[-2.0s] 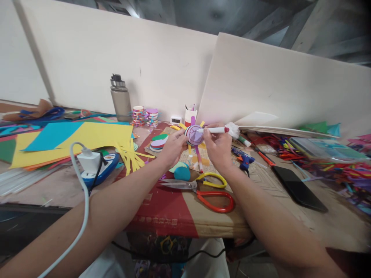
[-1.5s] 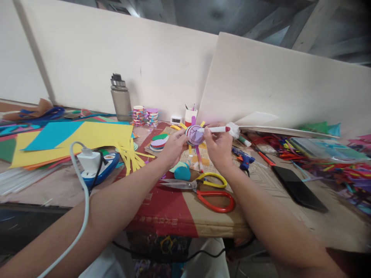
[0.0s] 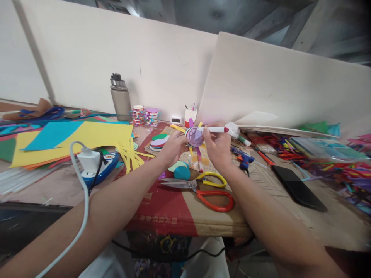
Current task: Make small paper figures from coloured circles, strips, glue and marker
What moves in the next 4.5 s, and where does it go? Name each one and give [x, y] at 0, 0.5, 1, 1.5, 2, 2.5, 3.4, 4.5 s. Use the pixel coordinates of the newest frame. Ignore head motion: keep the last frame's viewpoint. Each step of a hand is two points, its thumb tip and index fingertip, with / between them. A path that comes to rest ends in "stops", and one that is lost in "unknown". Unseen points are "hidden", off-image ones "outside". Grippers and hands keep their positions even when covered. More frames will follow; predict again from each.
left hand: [192, 139]/[189, 136] [192, 134]/[194, 134] [191, 135]/[193, 135] [191, 134]/[193, 131] [191, 134]/[193, 132] [191, 134]/[190, 134] [190, 133]/[190, 135] [184, 123]/[190, 130]

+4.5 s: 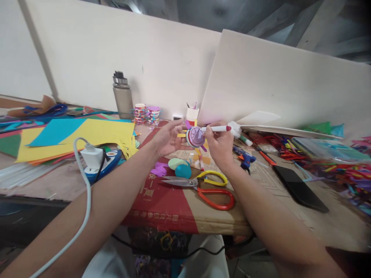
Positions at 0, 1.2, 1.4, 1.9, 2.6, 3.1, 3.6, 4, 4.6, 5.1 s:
left hand: [186, 122]/[191, 129] [197, 134]/[195, 134] stops

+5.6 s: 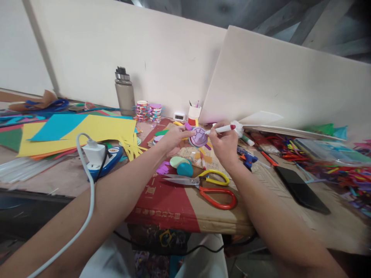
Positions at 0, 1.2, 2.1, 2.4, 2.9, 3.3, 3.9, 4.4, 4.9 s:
left hand: [202, 132]/[199, 132] [193, 128]/[192, 127] [194, 129]/[197, 130] stops
right hand: [212, 131]/[213, 133] [215, 125]/[216, 125] [213, 129]/[215, 129] [213, 128]/[214, 129] [213, 130]/[212, 131] [212, 131]/[212, 131] stops

